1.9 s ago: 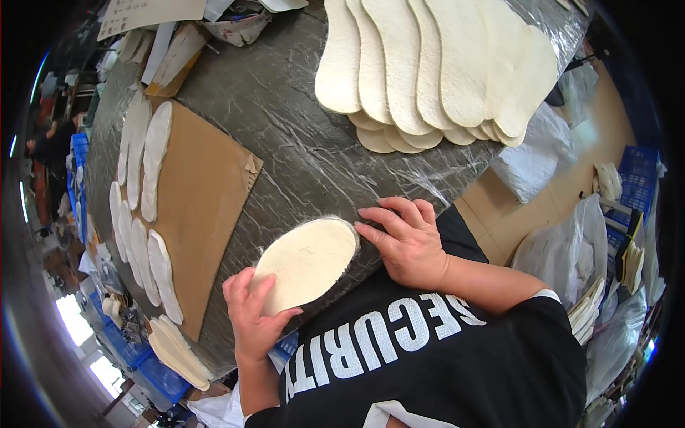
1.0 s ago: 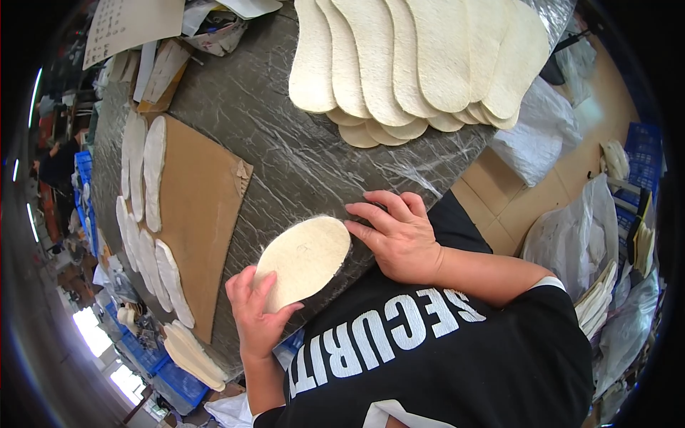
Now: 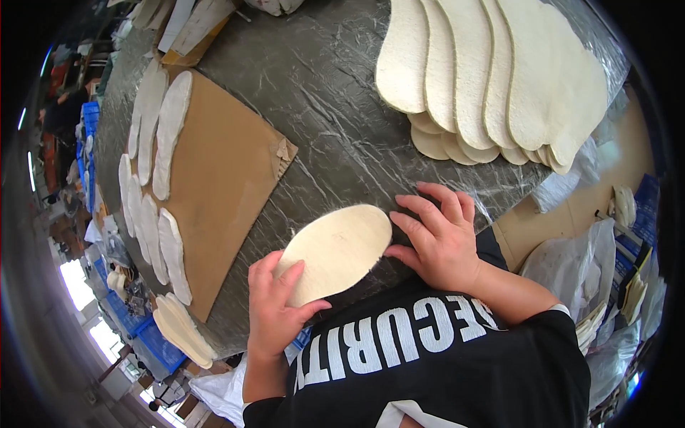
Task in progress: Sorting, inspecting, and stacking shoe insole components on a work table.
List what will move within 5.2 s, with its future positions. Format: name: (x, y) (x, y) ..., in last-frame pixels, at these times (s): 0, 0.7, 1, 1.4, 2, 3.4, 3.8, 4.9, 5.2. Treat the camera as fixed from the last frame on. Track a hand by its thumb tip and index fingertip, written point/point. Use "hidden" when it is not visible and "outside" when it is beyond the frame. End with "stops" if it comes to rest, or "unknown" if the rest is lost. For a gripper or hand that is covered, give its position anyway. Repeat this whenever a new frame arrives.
cream insole with white fleece backing: (332, 254) (322, 239) (322, 239) (322, 238) (331, 259) (333, 256) (322, 245) (306, 252) (298, 257)
left hand: (328, 309)/(302, 267) (323, 292)/(292, 255) (321, 292)/(294, 253) (323, 289)/(295, 252) (343, 299)/(316, 262) (301, 265)/(293, 263) (270, 279)/(261, 268) (279, 260)/(291, 264) (271, 266)/(283, 270)
right hand: (397, 255)/(398, 218) (394, 242)/(385, 214) (391, 241)/(385, 214) (389, 245)/(386, 214) (384, 278)/(319, 224) (381, 281)/(307, 232) (373, 252)/(303, 206) (324, 270)/(266, 245) (326, 269)/(268, 249)

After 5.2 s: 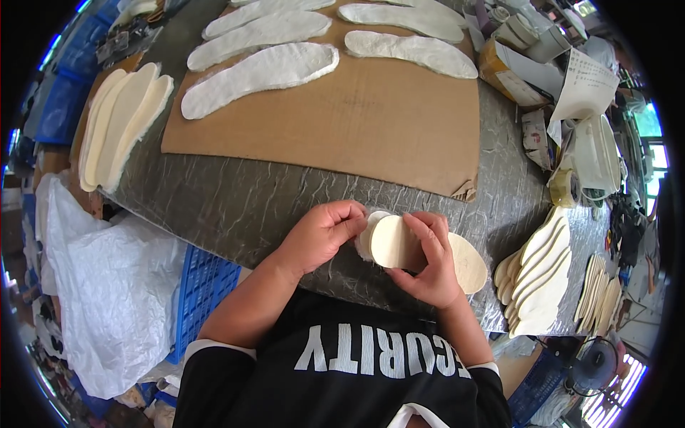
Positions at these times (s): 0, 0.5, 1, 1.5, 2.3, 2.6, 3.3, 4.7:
cream insole with white fleece backing: (407, 245) (407, 244) (408, 244) (413, 248) (412, 246) (411, 247) (421, 258) (414, 255)
left hand: (364, 219)/(364, 232) (373, 224)/(371, 236) (376, 226)/(373, 239) (373, 225)/(373, 237) (377, 223)/(381, 235) (379, 229)/(375, 241) (365, 266)/(358, 265) (371, 254)/(362, 246)

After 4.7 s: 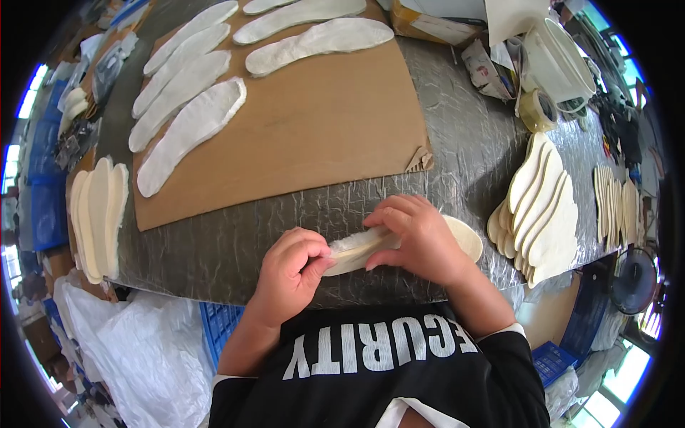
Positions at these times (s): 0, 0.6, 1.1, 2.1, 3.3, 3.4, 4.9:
cream insole with white fleece backing: (380, 246) (387, 248) (395, 278) (393, 305) (400, 300) (400, 301) (369, 299)
left hand: (335, 261)/(324, 256) (308, 271)/(299, 209) (351, 264)/(327, 240) (347, 273)/(331, 273) (348, 287)/(355, 282) (350, 287)/(355, 281) (339, 287)/(339, 274)
right hand: (367, 262)/(373, 228) (379, 224)/(383, 231) (375, 243)/(364, 257) (368, 276)/(358, 288) (369, 281)/(338, 266) (369, 281)/(339, 266) (365, 316)/(340, 266)

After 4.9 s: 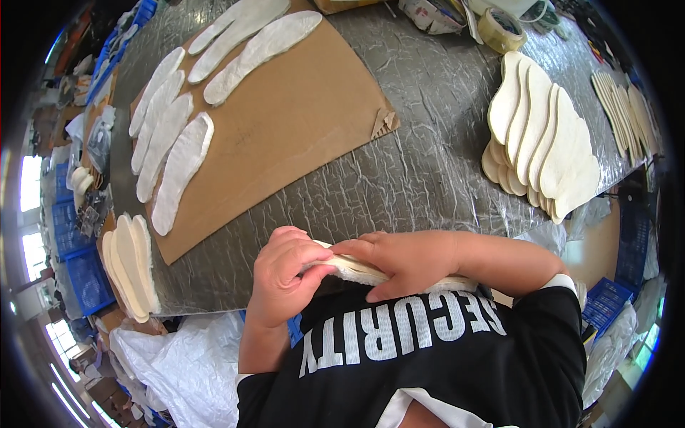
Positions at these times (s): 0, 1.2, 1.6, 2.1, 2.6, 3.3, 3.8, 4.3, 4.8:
cream insole with white fleece backing: (369, 274) (378, 254) (375, 252) (374, 221) (372, 206) (380, 203) (379, 203) (380, 188) (375, 195)
left hand: (334, 268)/(326, 256) (343, 256)/(339, 251) (362, 262)/(360, 251) (377, 249)/(371, 238) (394, 242)/(390, 235) (377, 227)/(360, 189) (375, 227)/(361, 192) (366, 223)/(348, 195) (334, 223)/(318, 200)
right hand: (371, 292)/(337, 248) (397, 278)/(383, 248) (395, 265)/(390, 249) (413, 244)/(398, 218) (416, 236)/(410, 212) (385, 228)/(373, 186) (388, 230)/(374, 187) (396, 201)/(377, 181) (392, 196)/(376, 174)

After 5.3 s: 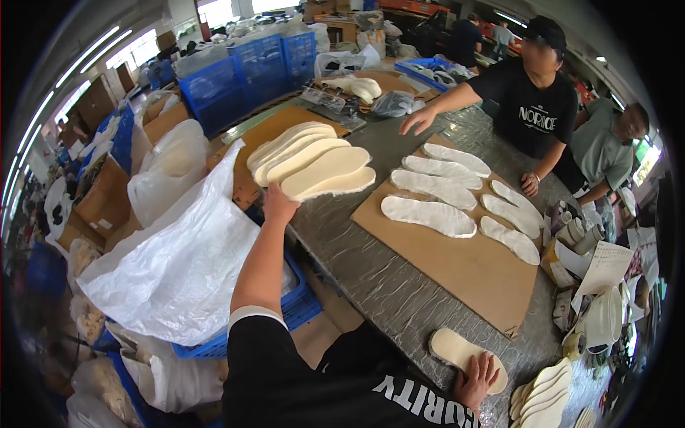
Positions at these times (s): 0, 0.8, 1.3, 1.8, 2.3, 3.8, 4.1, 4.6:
cream insole with white fleece backing: (466, 356) (464, 358) (457, 358) (462, 353) (464, 356) (484, 376) stops
cream insole with white fleece backing: (326, 169) (376, 161) (415, 128) (638, 224) stops
left hand: (296, 202)/(275, 184) (345, 165)/(347, 155) (372, 163)/(384, 144) (420, 346)/(443, 314) (420, 343)/(439, 317) (452, 354)/(455, 352) stops
right hand: (459, 378)/(475, 359) (454, 376)/(469, 360) (447, 377)/(462, 360) (452, 381)/(491, 360) (459, 390)/(493, 371) (457, 361)/(459, 363) (460, 359)/(461, 360) (458, 357)/(458, 356)

